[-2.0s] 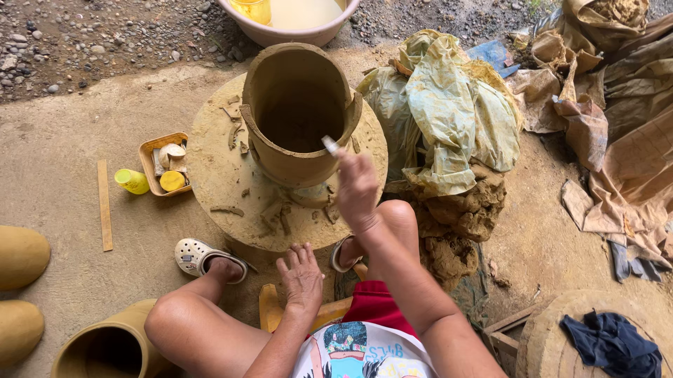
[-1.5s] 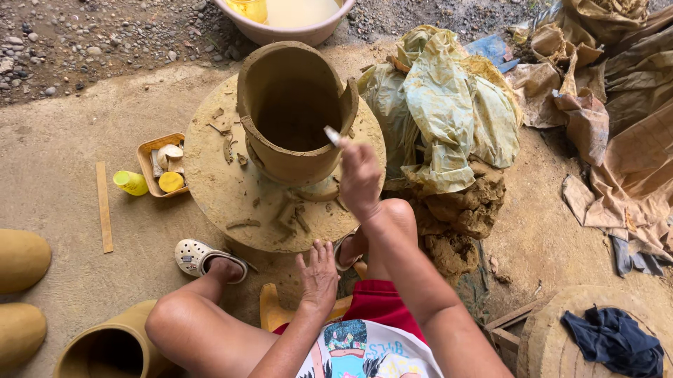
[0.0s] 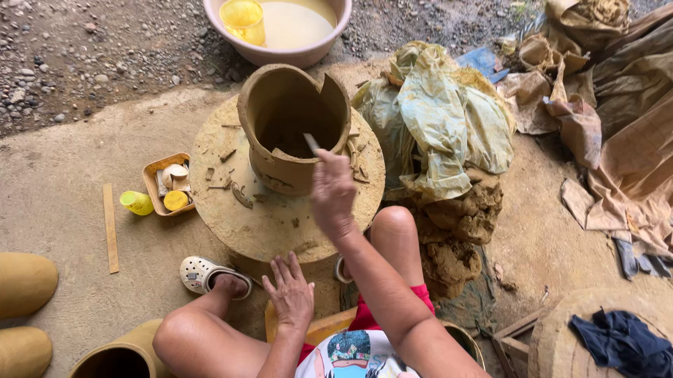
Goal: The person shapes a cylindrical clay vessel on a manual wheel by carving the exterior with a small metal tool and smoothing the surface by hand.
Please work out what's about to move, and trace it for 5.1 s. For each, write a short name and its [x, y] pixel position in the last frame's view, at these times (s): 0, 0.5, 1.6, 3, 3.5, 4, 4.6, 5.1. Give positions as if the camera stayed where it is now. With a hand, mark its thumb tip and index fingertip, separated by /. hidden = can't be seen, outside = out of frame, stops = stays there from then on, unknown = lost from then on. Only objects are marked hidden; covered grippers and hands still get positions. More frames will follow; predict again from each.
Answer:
cylindrical clay vessel with notched rim: [294, 128] [303, 126] [302, 123] [302, 123] [302, 123] [296, 113] [301, 121] [295, 127]
small metal carving knife: [312, 144] [371, 101] [347, 92] [305, 161] [321, 286] [331, 264] [347, 251] [345, 266]
left hand: [313, 285]/[288, 251] [306, 282]/[285, 249] [296, 277]/[278, 248] [324, 278]/[314, 248] [314, 283]/[317, 278] [290, 270]/[270, 250] [279, 241]/[240, 223] [284, 220]/[242, 206]
right hand: [317, 159]/[310, 152] [385, 114]/[379, 102] [365, 96]/[357, 89] [323, 181]/[317, 171] [327, 288]/[324, 290] [340, 268]/[339, 268] [346, 261]/[347, 260] [338, 273]/[340, 272]

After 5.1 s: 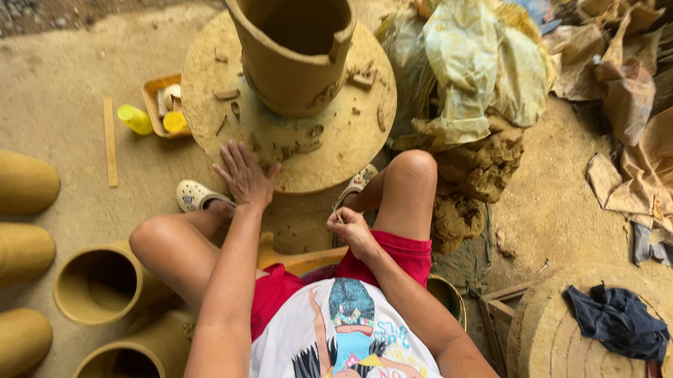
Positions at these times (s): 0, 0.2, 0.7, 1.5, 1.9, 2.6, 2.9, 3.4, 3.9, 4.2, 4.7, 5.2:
small metal carving knife: [338, 216] [337, 211] [329, 219] [333, 207] [336, 198] [323, 216] [332, 214] [313, 211] [311, 235] [298, 218] stops
left hand: [279, 164]/[238, 144] [267, 158]/[242, 144] [282, 132]/[280, 128] [277, 106]/[280, 109] [311, 211]/[310, 208] [315, 234]/[316, 231] [325, 241]/[325, 239] [249, 203]/[243, 207] [244, 190]/[241, 191] [248, 183]/[236, 174] [335, 168]/[322, 135] [297, 170]/[294, 160]
right hand: [329, 223]/[332, 222] [330, 213]/[328, 221] [330, 225]/[326, 223] [329, 222]/[324, 224] [330, 200]/[313, 197] [326, 220]/[330, 219] [333, 221]/[336, 212] [338, 218]/[324, 210] [321, 230]/[318, 229] [321, 237]/[316, 232] [340, 139]/[336, 122] [316, 170]/[316, 152]

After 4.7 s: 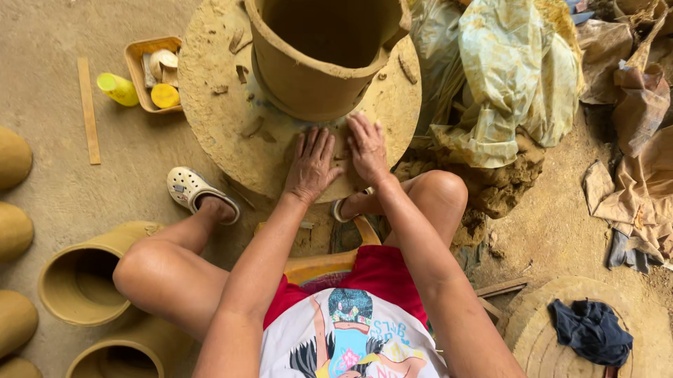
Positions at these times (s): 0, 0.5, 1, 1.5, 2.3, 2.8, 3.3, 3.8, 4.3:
cylindrical clay vessel with notched rim: [321, 50] [321, 50] [321, 50] [321, 50] [321, 50] [321, 50] [321, 50] [347, 60] [346, 56]
round pottery wheel: [300, 92] [300, 92] [300, 92] [300, 92] [300, 92] [300, 92] [300, 92] [321, 105] [323, 105]
left hand: [343, 172]/[332, 135] [304, 179]/[301, 167] [286, 232]/[283, 230] [285, 213]/[284, 212] [250, 199]/[252, 197] [204, 170]/[205, 166] [289, 173]/[263, 147] [350, 253]/[346, 247] [344, 264]/[338, 257]
right hand: [352, 141]/[350, 121] [324, 178]/[326, 156] [316, 180]/[324, 155] [311, 232]/[320, 207] [345, 196]/[350, 177] [334, 178]/[327, 171] [354, 201]/[354, 187] [336, 203]/[337, 189] [323, 182]/[322, 166]

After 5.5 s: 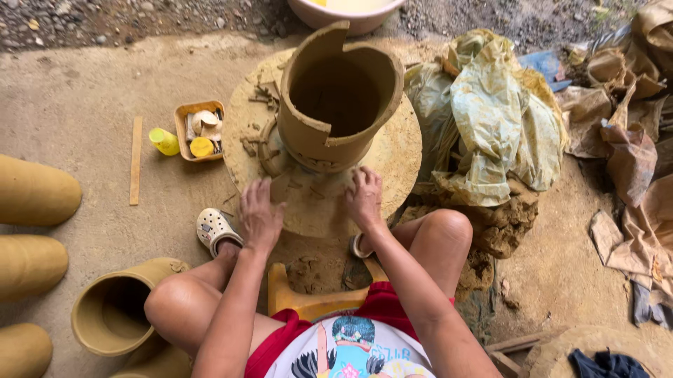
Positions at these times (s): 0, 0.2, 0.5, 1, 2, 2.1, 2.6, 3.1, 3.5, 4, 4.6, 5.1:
cylindrical clay vessel with notched rim: [339, 100] [342, 99] [337, 93] [335, 100] [344, 95] [343, 96] [347, 92] [341, 100] [341, 100] [341, 100] [341, 100] [272, 100]
round pottery wheel: [322, 142] [323, 142] [318, 135] [318, 140] [321, 137] [320, 138] [323, 134] [318, 141] [318, 141] [318, 141] [318, 141] [265, 140]
left hand: [283, 205]/[266, 184] [298, 195]/[288, 175] [314, 267]/[316, 247] [301, 252]/[299, 245] [315, 253]/[314, 242] [302, 231]/[299, 219] [285, 176]/[272, 150] [313, 250]/[311, 238] [277, 189]/[252, 162] [289, 220]/[291, 210] [325, 266]/[320, 267] [243, 244]/[222, 226]
right hand: [349, 188]/[351, 175] [344, 204]/[339, 188] [341, 240]/[336, 234] [305, 212]/[299, 197] [343, 221]/[343, 215] [327, 210]/[322, 201] [314, 242]/[304, 233] [315, 220]/[311, 204] [345, 239]/[342, 217] [314, 243]/[309, 221] [506, 265]/[512, 273] [427, 286]/[428, 287]

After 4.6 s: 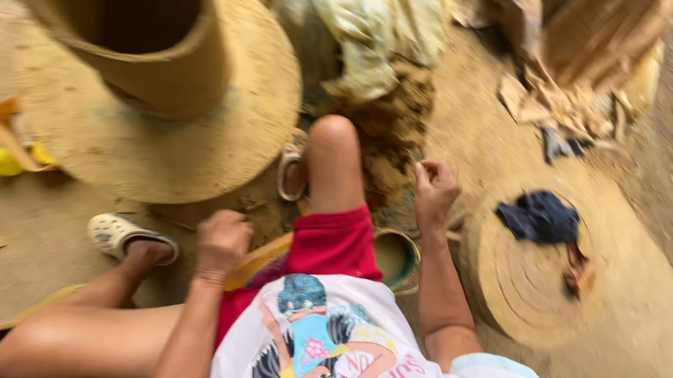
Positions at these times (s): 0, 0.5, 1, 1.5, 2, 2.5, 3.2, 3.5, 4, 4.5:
cylindrical clay vessel with notched rim: [137, 47] [63, 63] [131, 22] [140, 19] [151, 23] [151, 23] [144, 19] [140, 20] stops
round pottery wheel: [158, 94] [104, 118] [170, 101] [171, 96] [172, 95] [172, 95] [151, 87] [142, 89] stops
left hand: [248, 231]/[243, 234] [155, 240]/[120, 230] [179, 206]/[136, 175] [179, 207]/[139, 173] [159, 206]/[127, 167] [154, 206]/[125, 166] [167, 206]/[132, 170] [184, 207]/[143, 173] [200, 207]/[158, 178] [195, 207]/[154, 176]
right hand: [416, 168]/[423, 174] [368, 214]/[370, 215] [403, 238]/[406, 237] [249, 41]/[253, 11] [220, 11]/outside outside [202, 94]/[206, 48] [167, 105]/[183, 58] [135, 81]/[123, 42] [177, 78]/[174, 71]

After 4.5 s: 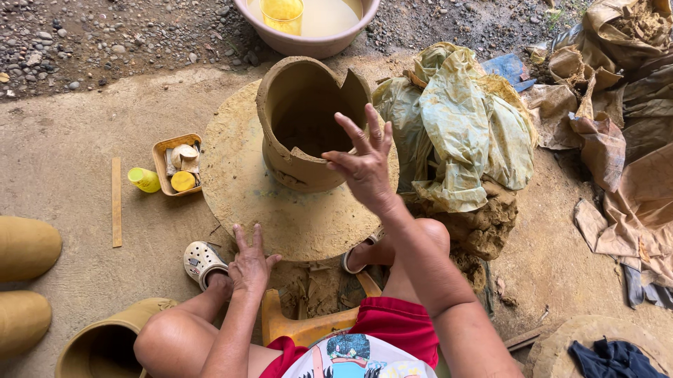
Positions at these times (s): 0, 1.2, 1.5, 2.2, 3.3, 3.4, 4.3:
cylindrical clay vessel with notched rim: [313, 123] [312, 127] [310, 128] [318, 125] [326, 123] [297, 110] [300, 117]
round pottery wheel: [300, 168] [303, 166] [301, 165] [302, 166] [311, 167] [292, 154] [305, 168]
left hand: [280, 258]/[256, 223] [229, 216]/[204, 205] [228, 204]/[211, 201] [237, 216]/[230, 224] [268, 241]/[242, 239] [237, 236]/[214, 247] [242, 232]/[209, 200]
right hand: [325, 166]/[325, 161] [363, 148]/[365, 145] [376, 118]/[386, 118] [281, 215]/[306, 166] [421, 175]/[429, 170] [481, 208]/[486, 196] [468, 374]/outside

